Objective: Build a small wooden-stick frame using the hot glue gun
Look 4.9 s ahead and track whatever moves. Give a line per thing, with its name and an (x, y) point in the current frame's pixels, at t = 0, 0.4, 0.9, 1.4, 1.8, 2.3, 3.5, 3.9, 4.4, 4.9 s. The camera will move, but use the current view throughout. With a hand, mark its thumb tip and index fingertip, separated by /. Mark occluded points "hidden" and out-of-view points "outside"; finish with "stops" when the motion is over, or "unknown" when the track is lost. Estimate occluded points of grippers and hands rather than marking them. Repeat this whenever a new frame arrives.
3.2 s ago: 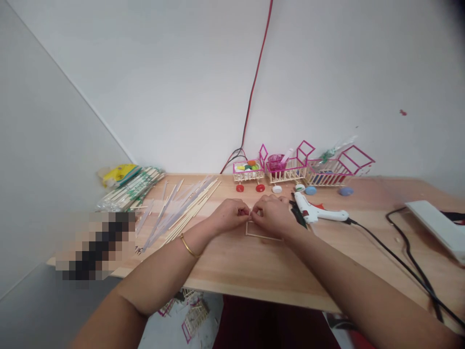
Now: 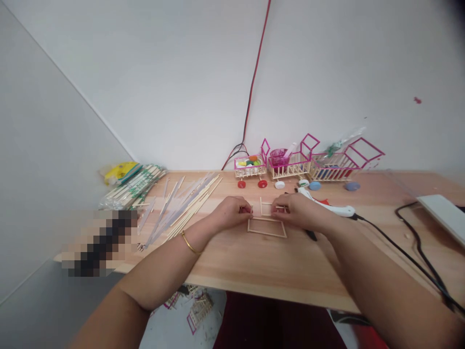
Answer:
right hand: (275, 212)/(275, 216) (274, 217)/(275, 222) (274, 215)/(276, 218) (274, 215)/(276, 219) (274, 216)/(276, 219) (274, 216)/(276, 219) (273, 216)/(275, 220) (273, 216)/(275, 220) (272, 211)/(274, 213) (268, 209)/(266, 211)

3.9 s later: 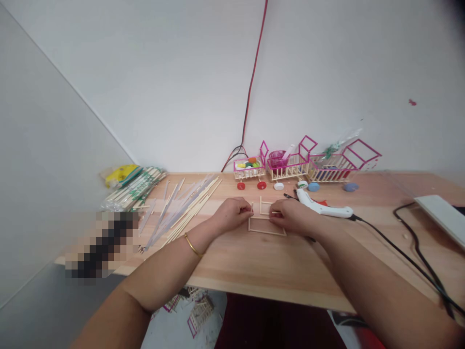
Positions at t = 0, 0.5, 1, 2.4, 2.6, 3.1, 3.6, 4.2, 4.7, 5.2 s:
right hand: (273, 218)/(274, 222) (271, 213)/(273, 215) (268, 211)/(265, 212) (266, 229)/(266, 230) (278, 202)/(278, 204) (269, 209)/(266, 211) (269, 212)/(267, 214) (268, 215)/(266, 218) (270, 214)/(268, 216) (272, 212)/(271, 215)

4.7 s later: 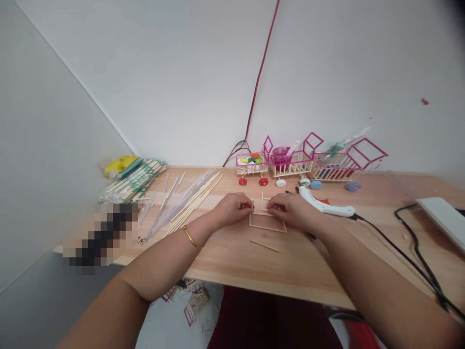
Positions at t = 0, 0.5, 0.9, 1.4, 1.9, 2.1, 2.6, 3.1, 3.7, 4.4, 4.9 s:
white hot glue gun: (320, 206) (320, 206) (320, 206) (320, 206) (320, 206) (320, 206) (315, 206) (289, 186) (284, 199) stops
left hand: (252, 211)/(253, 211) (249, 211)/(254, 209) (248, 210)/(254, 206) (239, 190)/(242, 190) (243, 199)/(249, 192) (242, 197)/(249, 194) (242, 200)/(250, 197) (247, 207)/(252, 202) (251, 212)/(252, 211) stops
right hand: (272, 210)/(270, 212) (274, 209)/(272, 212) (275, 201)/(281, 207) (276, 192)/(286, 203) (311, 168)/(305, 179) (316, 190)/(311, 189) (321, 209)/(319, 201) (282, 193)/(288, 194) (281, 210)/(282, 207) stops

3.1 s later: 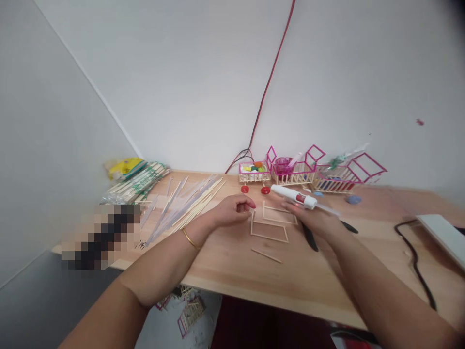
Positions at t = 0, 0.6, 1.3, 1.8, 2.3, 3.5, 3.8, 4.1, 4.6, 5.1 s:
white hot glue gun: (297, 198) (289, 209) (286, 212) (285, 211) (286, 212) (290, 209) (288, 209) (289, 209) (292, 207) (292, 207)
left hand: (250, 214)/(255, 209) (253, 220)/(254, 218) stops
right hand: (285, 202)/(290, 203) (283, 218)/(284, 215) (281, 218)/(282, 217) (282, 219)/(282, 217) (282, 219)/(282, 218) (284, 217)/(288, 216) (284, 218)/(287, 216) (284, 216)/(287, 215) (286, 215)/(290, 213) (287, 215)/(290, 212)

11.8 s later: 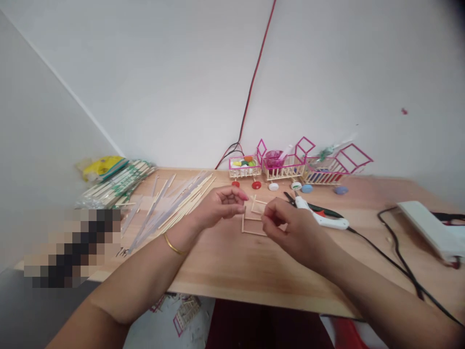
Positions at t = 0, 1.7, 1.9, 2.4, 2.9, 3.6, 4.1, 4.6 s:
white hot glue gun: (320, 217) (303, 221) (293, 229) (283, 232) (276, 232) stops
short wooden stick: (257, 201) (229, 191) (230, 202) (237, 212) (239, 214) stops
left hand: (246, 208)/(244, 200) (237, 198)/(234, 200) (237, 206)/(234, 208) (243, 219)/(241, 221) stops
right hand: (268, 221)/(269, 223) (291, 233)/(299, 231) (287, 243)/(292, 237) (281, 247)/(287, 240) (272, 243)/(285, 240) (273, 244)/(285, 240) unknown

